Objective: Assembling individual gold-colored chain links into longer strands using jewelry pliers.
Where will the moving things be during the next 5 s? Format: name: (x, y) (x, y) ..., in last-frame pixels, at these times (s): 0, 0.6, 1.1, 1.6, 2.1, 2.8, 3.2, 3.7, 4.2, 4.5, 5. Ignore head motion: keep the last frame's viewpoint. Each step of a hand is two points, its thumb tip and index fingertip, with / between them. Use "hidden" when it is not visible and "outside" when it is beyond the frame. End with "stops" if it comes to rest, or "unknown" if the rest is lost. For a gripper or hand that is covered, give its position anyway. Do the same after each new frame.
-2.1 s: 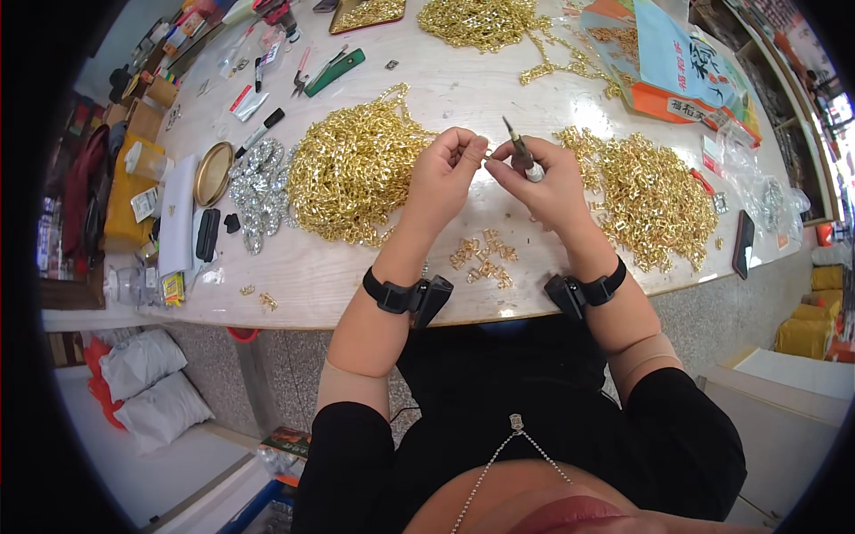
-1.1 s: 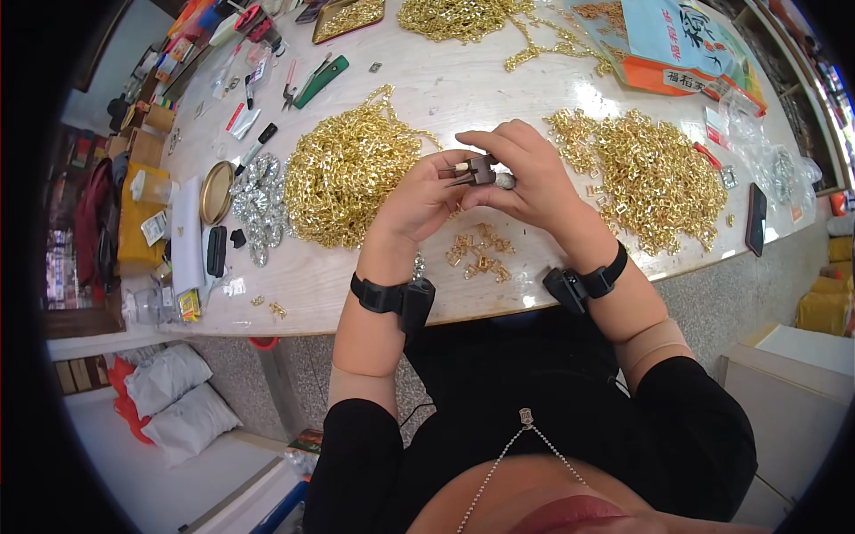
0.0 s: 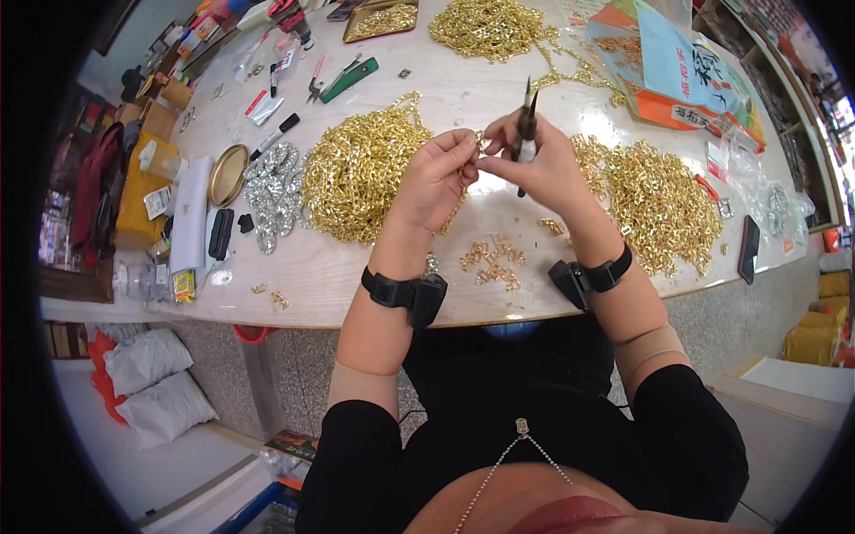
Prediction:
green-handled jewelry pliers: (526, 133) (540, 129) (532, 138) (534, 134) (483, 184) (477, 187) (480, 184) (521, 145) (606, 130) (491, 223) (538, 137)
long gold chain strand: (473, 155) (484, 141) (491, 151) (475, 132) (454, 134) (457, 141) (455, 141) (455, 144) (479, 149) (466, 139) (464, 142)
small gold clasp: (480, 139) (499, 133) (510, 136) (509, 132) hidden hidden hidden hidden hidden hidden hidden
left hand: (468, 140)/(478, 140) (475, 144)/(479, 140) (479, 158)/(483, 151) (460, 139)/(461, 133) (450, 134)/(450, 129) (451, 140)/(453, 137) (449, 138)/(450, 136) (442, 134)/(444, 129) (477, 147)/(478, 142) (464, 136)/(466, 129) (465, 139)/(464, 134)
right hand: (487, 156)/(502, 139) (510, 135)/(508, 131) (519, 125)/(513, 136) (518, 123)/(507, 129) (474, 199)/(454, 197) (465, 199)/(448, 198) (468, 191)/(454, 203) (490, 167)/(484, 172) (567, 145)/(570, 143) (504, 241)/(508, 228) (510, 166)/(515, 167)

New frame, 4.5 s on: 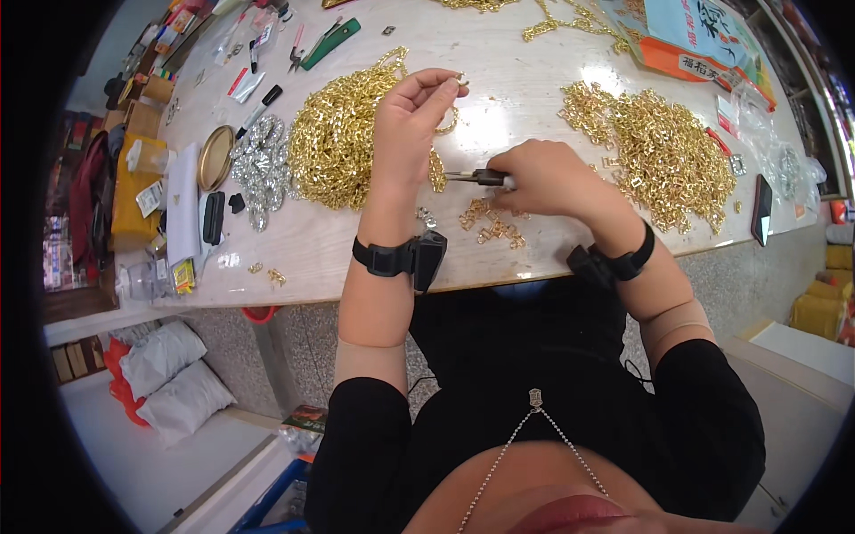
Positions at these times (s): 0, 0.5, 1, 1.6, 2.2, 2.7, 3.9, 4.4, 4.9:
green-handled jewelry pliers: (490, 178) (536, 82) (522, 93) (509, 94) (480, 119) (482, 109) (550, 77) (559, 74) (485, 112)
long gold chain strand: (457, 88) (454, 92) (481, 107) (459, 100) (445, 178) (446, 178) (489, 104) (488, 96) (444, 90)
small gold clasp: hidden (505, 109) (489, 108) (467, 98) hidden hidden (508, 82) (513, 80) hidden
left hand: (453, 85)/(456, 78) (455, 88)/(454, 84) (482, 109)/(477, 104) (459, 98)/(457, 93) (474, 122)/(478, 105) (478, 122)/(485, 115) (483, 113)/(484, 107) (474, 107)/(475, 98) (429, 83)/(430, 74)
right hand: (506, 196)/(509, 182) (508, 115)/(513, 116) (498, 97)/(496, 105) (485, 110)/(491, 110) (472, 146)/(472, 85) (472, 148)/(477, 101) (519, 80)/(530, 77) (522, 78)/(535, 77) (474, 124)/(464, 139)

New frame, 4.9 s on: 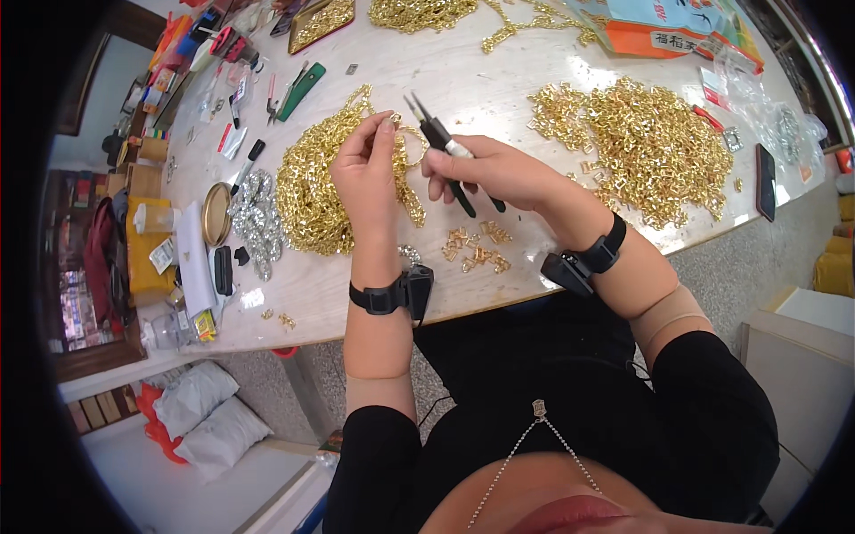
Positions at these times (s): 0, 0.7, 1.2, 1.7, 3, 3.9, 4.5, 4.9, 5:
green-handled jewelry pliers: (445, 144) (441, 160) (451, 150) (465, 123) (478, 214) (481, 117) (471, 142) (444, 167) (443, 165)
long gold chain strand: (403, 128) (402, 126) (398, 128) (417, 134) (420, 129) (445, 139) (420, 217) (426, 208) (428, 206)
left hand: (387, 124)/(387, 114) (397, 126)/(399, 123) (382, 123)/(385, 118) (404, 128)/(412, 123) (414, 125)/(417, 117) (442, 140)/(441, 133) (448, 153)/(452, 146) (437, 154)/(451, 141) (437, 155)/(451, 140)
right hand: (434, 160)/(431, 174) (430, 168)/(435, 198) (445, 153)/(443, 177) (455, 149)/(445, 153) (498, 228)/(497, 211) (460, 128)/(460, 139) (448, 160)/(453, 125) (443, 199)/(427, 140) (444, 198)/(429, 138)

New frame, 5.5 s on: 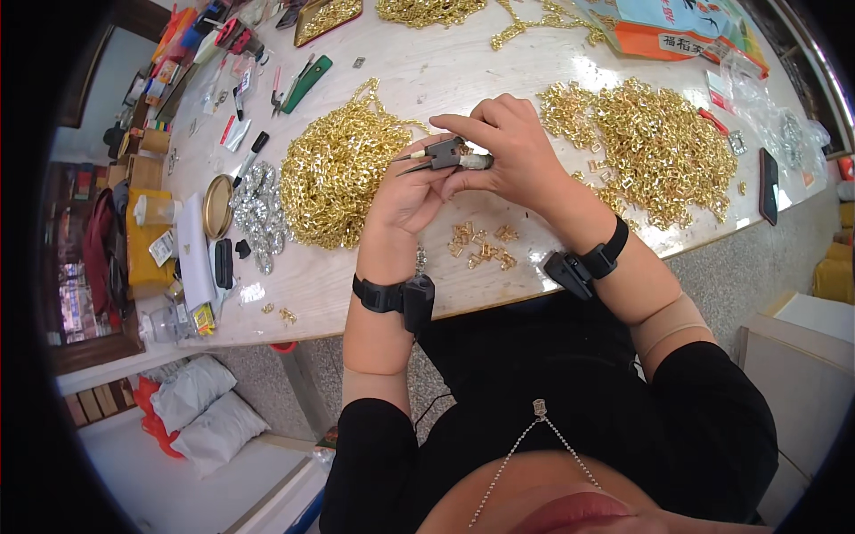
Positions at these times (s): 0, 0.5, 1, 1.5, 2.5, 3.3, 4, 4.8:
green-handled jewelry pliers: (452, 156) (460, 131) (510, 100) (528, 91) (456, 164) (453, 165) (478, 121) (518, 117)
long gold chain strand: (443, 189) (451, 177) (457, 134) (469, 128) (417, 122) (419, 125) (432, 133) (428, 126)
small gold clasp: hidden hidden (466, 124) (486, 112) hidden hidden (454, 153) hidden
left hand: (451, 164)/(460, 139) (458, 152)/(465, 144) (449, 138)/(451, 125) (461, 150)/(459, 134) (410, 120)/(411, 113) (413, 126)/(415, 123) (417, 126)/(423, 120) (422, 119)/(426, 114)
right hand: (451, 186)/(442, 123) (450, 164)/(453, 132) (472, 125)/(483, 116) (496, 104)/(503, 99) (445, 178)/(437, 196) (443, 175)/(442, 202) (470, 151)/(461, 152) (504, 137)/(502, 122)

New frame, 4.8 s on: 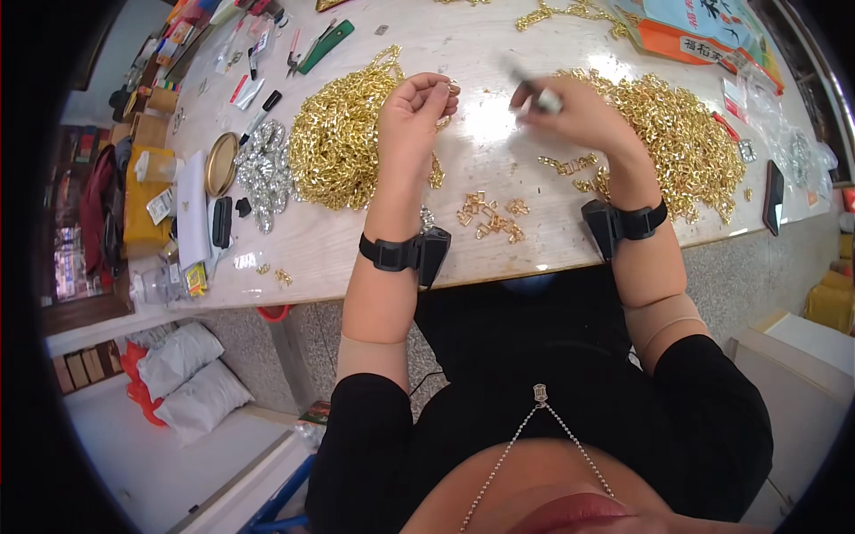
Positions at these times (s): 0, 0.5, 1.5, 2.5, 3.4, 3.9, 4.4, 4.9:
green-handled jewelry pliers: (538, 95) (469, 187) (523, 83) (490, 116) (532, 80) (546, 74) (536, 84) (478, 138)
long gold chain strand: (449, 93) (438, 93) (480, 118) (466, 158) (485, 97) (493, 99) (489, 101) (446, 91)
small gold clasp: hidden hidden (486, 112) hidden (500, 80) (512, 73) (508, 82) hidden
left hand: (444, 86)/(448, 82) (422, 79)/(427, 77) (477, 108)/(482, 98) (491, 121)/(489, 94) (472, 107)/(462, 90) (482, 119)/(481, 107) (475, 106)/(477, 100) (437, 88)/(438, 84)
right hand: (523, 112)/(522, 98) (485, 198)/(475, 185) (492, 102)/(496, 85) (483, 153)/(474, 88) (502, 95)/(501, 95) (521, 74)/(519, 79) (517, 77)/(515, 85) (470, 150)/(461, 151)

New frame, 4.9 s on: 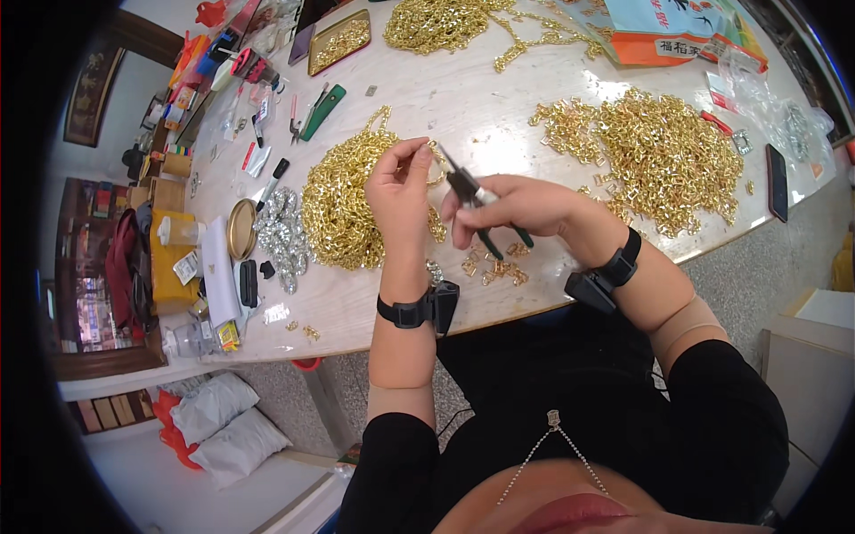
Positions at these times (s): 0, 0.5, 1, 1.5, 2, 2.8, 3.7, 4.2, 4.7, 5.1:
green-handled jewelry pliers: (469, 192) (469, 192) (468, 192) (472, 185) (472, 193) (450, 169) (479, 181) (459, 236) (473, 167) (492, 144)
long gold chain strand: (434, 150) (437, 150) (437, 153) (443, 158) (438, 151) (390, 151) (402, 155) (400, 148) (413, 147) (444, 153)
left hand: (425, 148)/(426, 144) (428, 152)/(431, 148) (429, 151)/(430, 147) (435, 153)/(436, 149) (429, 153)/(429, 148) (366, 147)/(366, 139) (385, 142)/(384, 133) (374, 153)/(371, 141) (393, 151)/(389, 137) (449, 157)/(442, 144)
right hand: (462, 206)/(455, 207) (457, 204)/(450, 220) (458, 203)/(451, 221) (461, 198)/(459, 218) (460, 210)/(463, 221) (468, 185)/(476, 171) (488, 217)/(492, 199) (481, 250)/(482, 231) (466, 194)/(473, 183) (468, 159)/(474, 153)

